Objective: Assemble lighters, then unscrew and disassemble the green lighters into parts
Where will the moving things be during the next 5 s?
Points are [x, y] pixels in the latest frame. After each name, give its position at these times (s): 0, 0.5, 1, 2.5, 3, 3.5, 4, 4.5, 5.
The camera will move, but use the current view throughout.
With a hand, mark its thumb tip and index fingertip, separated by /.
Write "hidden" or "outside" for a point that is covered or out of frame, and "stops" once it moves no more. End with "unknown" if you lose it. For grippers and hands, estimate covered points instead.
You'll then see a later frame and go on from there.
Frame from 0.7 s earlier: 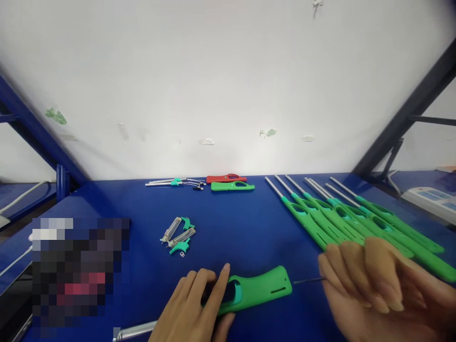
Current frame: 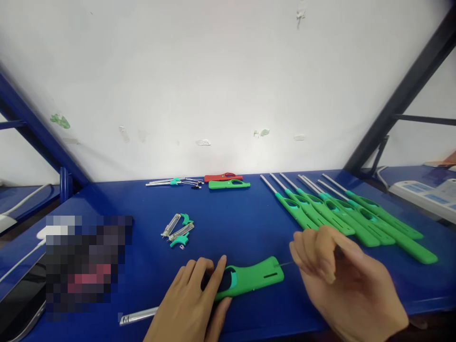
small red-handled screwdriver: [296, 262] [299, 259] [293, 255] [291, 242] [294, 247] [293, 240] [295, 249] [294, 243] [293, 244]
right hand: [338, 231]/[334, 278] [339, 223]/[334, 262] [302, 228]/[290, 256] [291, 233]/[283, 230] [291, 235]/[290, 237] [294, 226]/[287, 224] [290, 236]/[293, 232] [294, 233]/[291, 229] [288, 243]/[288, 235]

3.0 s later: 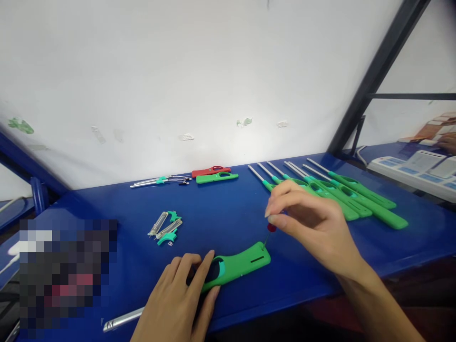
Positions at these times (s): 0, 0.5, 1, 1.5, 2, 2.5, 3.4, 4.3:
small red-handled screwdriver: [271, 227] [270, 220] [272, 229] [271, 224] [270, 224] [276, 205] [277, 237] [207, 197]
right hand: [268, 216]/[266, 217] [271, 208]/[263, 206] [268, 217]/[269, 213] [272, 214]/[267, 210] [266, 225]/[264, 216] [273, 211]/[259, 195] [265, 242]/[266, 252] [162, 232]/[161, 218]

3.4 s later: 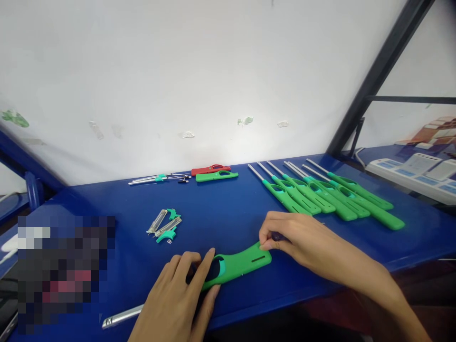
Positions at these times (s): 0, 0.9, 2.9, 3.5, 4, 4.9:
small red-handled screwdriver: [276, 236] [206, 195] [306, 225] [289, 230] [275, 235] [296, 257]
green utility lighter body: [232, 266] [234, 267] [244, 282] [243, 274] [238, 277] [257, 272]
metal nozzle tube with teal collar and wires: [140, 310] [146, 311] [129, 321] [153, 289] [149, 291] [167, 285]
left hand: [208, 283]/[215, 250] [214, 285]/[215, 254] [208, 294]/[212, 273] [203, 278]/[214, 268] [202, 275]/[211, 274] [211, 270]/[230, 272]
right hand: [264, 241]/[266, 251] [161, 230]/[159, 216] [262, 267]/[239, 267] [242, 306]/[231, 263] [237, 284]/[231, 272] [278, 268]/[262, 257]

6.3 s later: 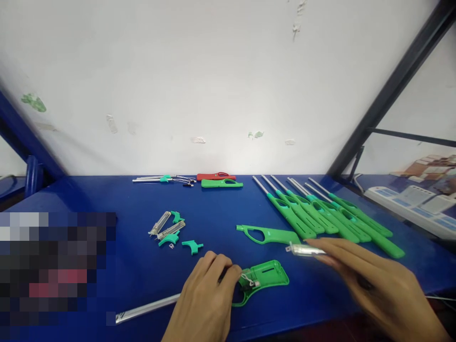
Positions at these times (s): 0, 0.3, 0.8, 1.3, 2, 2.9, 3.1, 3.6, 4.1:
small red-handled screwdriver: [365, 281] [321, 296] [281, 282] [254, 221] [304, 267] [314, 266] [327, 259] hidden hidden
green utility lighter body: [255, 280] [259, 287] [248, 286] [248, 286] [249, 280] [248, 280] [252, 278] [240, 203] [236, 203]
clear fuel tank: [305, 251] [267, 274] [230, 270] [211, 232] [212, 236] stops
metal nozzle tube with teal collar and wires: [171, 300] [173, 300] [135, 313] [135, 313] [187, 288] [166, 182] [164, 188] [162, 188] [157, 189]
left hand: [223, 274]/[241, 274] [243, 277]/[247, 265] [190, 278]/[217, 275] [172, 245]/[180, 252] [163, 330]/[219, 272] [179, 187]/[179, 183] [177, 195]/[177, 187] [172, 195]/[171, 187] [213, 242]/[227, 228]
right hand: [323, 258]/[304, 247] [284, 276]/[265, 260] [254, 270]/[234, 258] [210, 240]/[211, 228] [260, 285]/[257, 277] [260, 280]/[256, 271] [275, 281]/[260, 263] [247, 206]/[246, 199] unknown

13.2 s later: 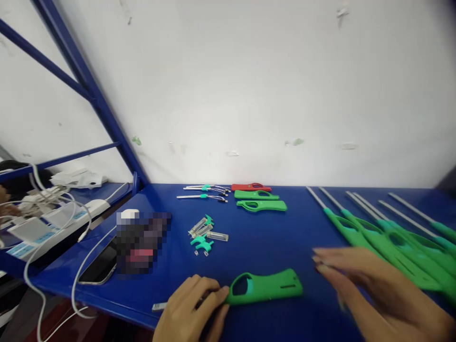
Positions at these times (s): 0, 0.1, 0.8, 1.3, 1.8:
green utility lighter: [261, 288] [261, 286] [265, 277] stops
left hand: [216, 296]/[228, 290] [217, 298]/[230, 291] [248, 285]/[260, 267] stops
right hand: [318, 262]/[318, 252] [314, 250]/[308, 231] [324, 237]/[306, 228] [323, 239]/[306, 234] [320, 238]/[312, 230]

